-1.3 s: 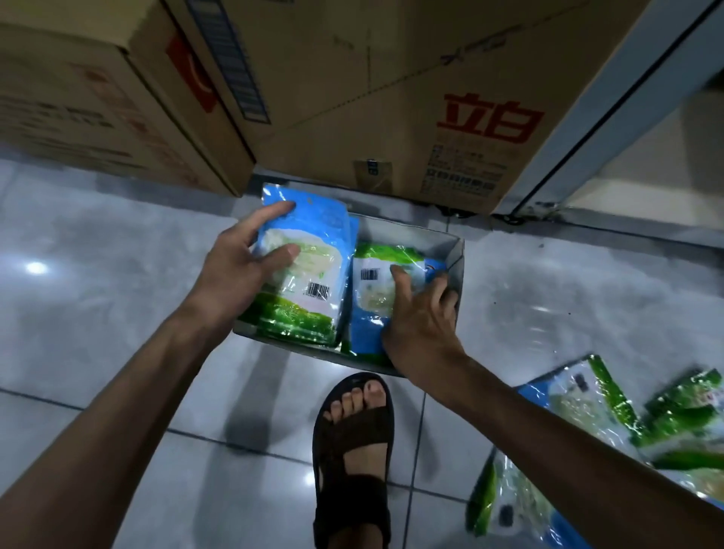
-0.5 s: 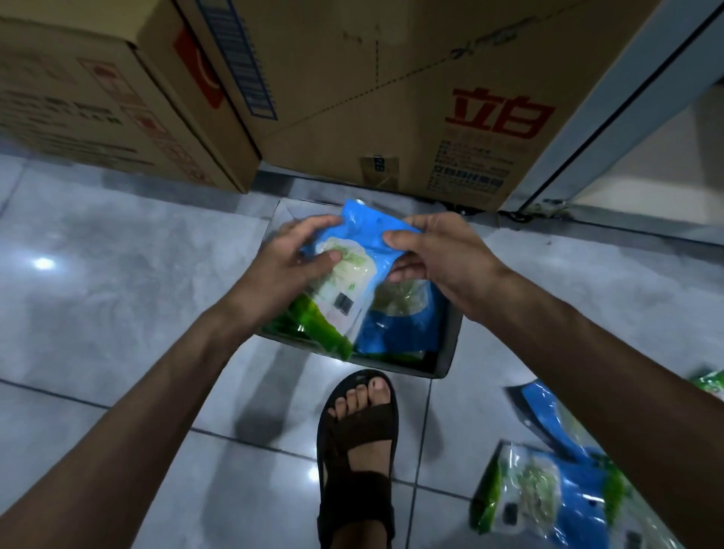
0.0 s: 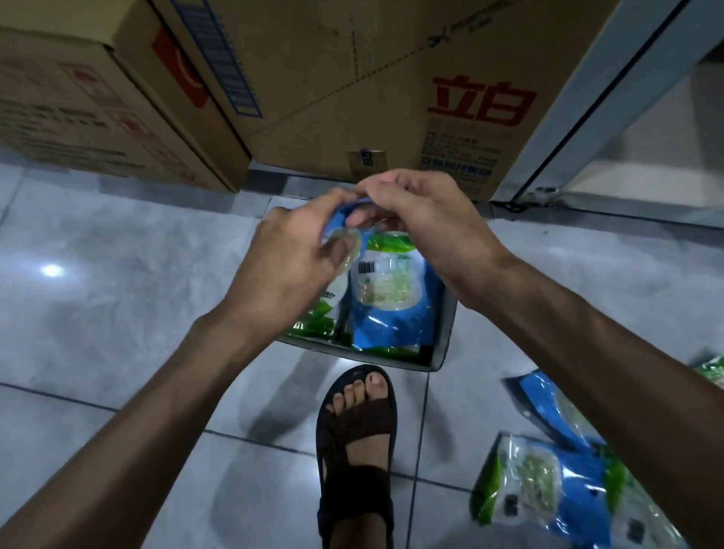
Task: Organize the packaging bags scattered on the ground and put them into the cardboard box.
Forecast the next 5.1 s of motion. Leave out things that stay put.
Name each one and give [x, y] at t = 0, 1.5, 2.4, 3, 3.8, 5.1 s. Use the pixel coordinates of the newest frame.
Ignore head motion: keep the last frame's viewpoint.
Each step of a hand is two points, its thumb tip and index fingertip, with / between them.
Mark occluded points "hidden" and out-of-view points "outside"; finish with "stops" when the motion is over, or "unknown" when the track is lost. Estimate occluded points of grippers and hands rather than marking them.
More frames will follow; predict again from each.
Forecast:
blue and green snack bag: [335, 258] [307, 282] [324, 286] stops
blue and green snack bag: [566, 410] [566, 410] [566, 410] [566, 410] [701, 412] outside
left hand: [355, 231]/[363, 191] [302, 300]/[297, 237] [343, 269]/[351, 202] [591, 457]/[586, 383] [571, 369]/[552, 354] [592, 360]/[607, 361]
right hand: [367, 184]/[352, 194] [311, 304]/[321, 231] [391, 298]/[390, 239] [617, 472]/[625, 417] [578, 444]/[584, 421] [679, 358]/[637, 368]

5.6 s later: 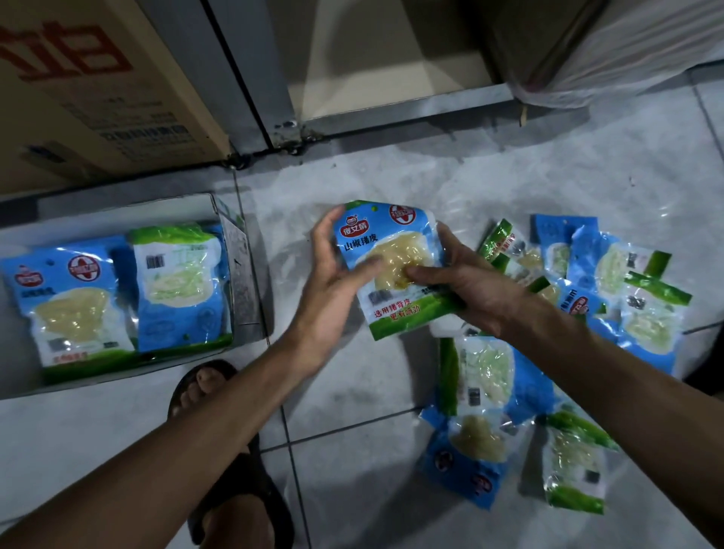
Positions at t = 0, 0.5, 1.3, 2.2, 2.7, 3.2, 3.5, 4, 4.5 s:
blue and green snack bag: [393, 267] [393, 280] [375, 289] [2, 229] outside [3, 310] [5, 308] [17, 309] [66, 301]
blue and green snack bag: [493, 375] [493, 375] [492, 381] [198, 205] [163, 290] [170, 289] [180, 296] stops
left hand: [375, 273]/[356, 217] [384, 282]/[383, 241] [385, 308]/[373, 246] [1, 248]/outside outside outside outside [9, 323]/outside [56, 326]/[32, 264]
right hand: [408, 275]/[403, 231] [399, 254]/[395, 240] [451, 364]/[436, 323] [224, 152]/[228, 139] [208, 332]/[180, 317] [118, 327]/[108, 267] outside/[20, 208] [19, 268]/outside [79, 259]/[53, 252]

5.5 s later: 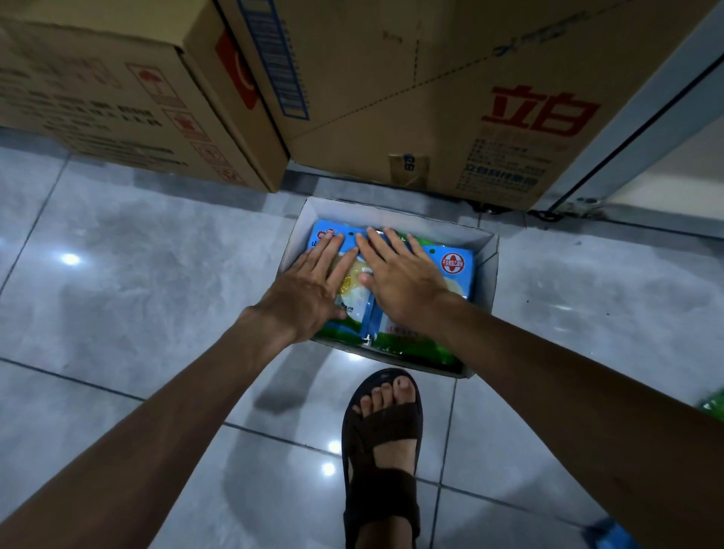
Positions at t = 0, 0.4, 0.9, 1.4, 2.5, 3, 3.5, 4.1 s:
blue and green snack bag: outside outside outside outside outside outside outside [657, 343]
left hand: [348, 310]/[352, 239] [351, 304]/[375, 223] [527, 322]/[560, 284] outside outside outside/[672, 488] outside/[713, 516] [635, 308]/[630, 288]
right hand: [360, 268]/[363, 228] [407, 320]/[412, 252] [588, 325]/[584, 288] outside outside outside outside outside

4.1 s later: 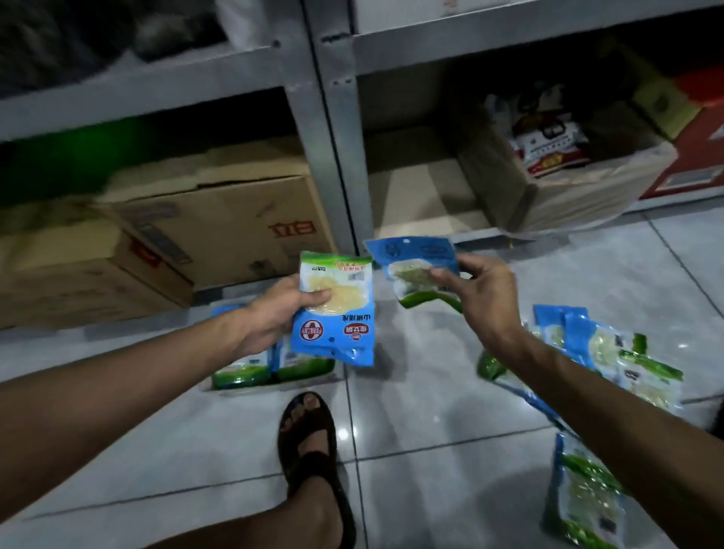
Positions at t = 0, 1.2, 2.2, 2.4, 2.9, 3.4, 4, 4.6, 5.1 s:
blue and green snack bag: [336, 308] [231, 340] [250, 344] [248, 348] [245, 345] [232, 335] stops
blue and green snack bag: [416, 272] [297, 339] [304, 331] stops
blue and green snack bag: [547, 366] [547, 366] [547, 366] [547, 366] [547, 366] [547, 366] [547, 366] [543, 374] [515, 360]
blue and green snack bag: hidden hidden hidden hidden hidden hidden [582, 417] [582, 417] [597, 385]
left hand: [331, 298]/[338, 290] [223, 321]/[223, 320] [237, 343]/[233, 319] [244, 353]/[230, 328] [244, 348]/[229, 321] [291, 326]/[284, 287] [490, 335]/[498, 307] [537, 370]/[545, 341] [511, 364]/[499, 343]
right hand: [428, 270]/[431, 258] [305, 348]/[293, 318] [243, 369]/[240, 313] [239, 369]/[237, 315] [239, 357]/[241, 310] [320, 308]/[311, 290] [564, 368]/[560, 357] [592, 447]/[592, 416] [631, 396]/[633, 389]

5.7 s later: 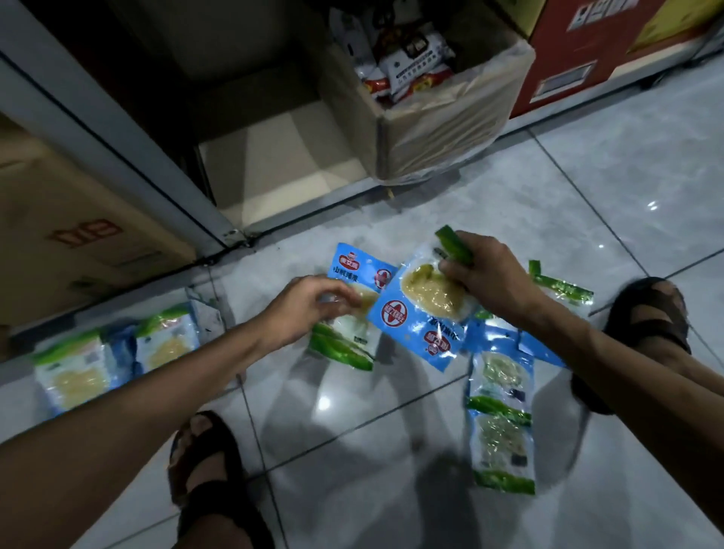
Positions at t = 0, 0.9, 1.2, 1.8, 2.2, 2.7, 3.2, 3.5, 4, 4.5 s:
blue and green snack bag: [354, 306] [121, 374] [122, 382] [103, 390] [99, 397] [102, 394] [142, 357] [146, 358] [151, 357] [159, 351]
blue and green snack bag: [428, 300] [107, 308] [85, 324] [67, 345] [70, 346] [68, 345] [43, 368] [55, 373] [67, 376] [73, 375]
left hand: [347, 309]/[356, 301] [94, 336]/[103, 327] [71, 352]/[90, 341] [53, 372]/[81, 360] [63, 376]/[87, 359] [64, 374]/[87, 363] [37, 388]/[59, 382] [46, 390]/[63, 387] [59, 391]/[72, 391] [66, 389]/[76, 390]
right hand: [435, 263]/[438, 260] [172, 305]/[156, 310] [145, 329]/[131, 330] [102, 334]/[105, 332] [115, 340]/[93, 339] [107, 362]/[106, 339] [159, 368]/[146, 329] [182, 361]/[149, 322] [156, 388]/[131, 335] [157, 375]/[138, 325]

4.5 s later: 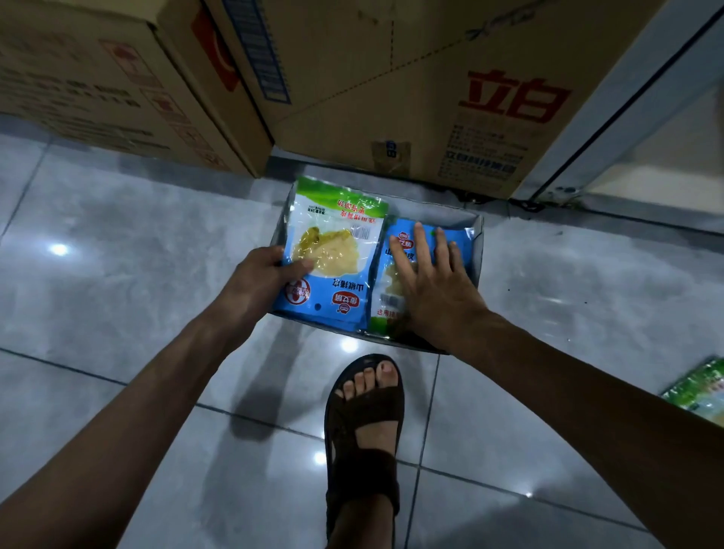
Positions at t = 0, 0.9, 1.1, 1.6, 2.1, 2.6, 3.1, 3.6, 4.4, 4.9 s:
blue and green snack bag: [416, 281] [426, 320] hidden hidden hidden hidden hidden hidden hidden hidden
blue and green snack bag: [333, 251] [391, 249] [412, 267] [421, 278] [429, 279] [488, 257] [488, 257] hidden hidden hidden
blue and green snack bag: [704, 396] [704, 396] [704, 396] [704, 396] [704, 396] [704, 396] [704, 396] [698, 433] [650, 431] [638, 431]
left hand: [312, 258]/[311, 263] [374, 265]/[374, 276] [402, 287]/[384, 291] [394, 308]/[403, 234] [404, 314]/[397, 231] [668, 348]/[678, 243] outside outside [694, 445]/[697, 422] [703, 466]/[698, 414]
right hand: [384, 299]/[398, 232] [437, 254]/[453, 187] [409, 307]/[417, 233] [408, 326]/[417, 251] [409, 308]/[421, 242] [690, 339]/[678, 309] outside outside outside outside

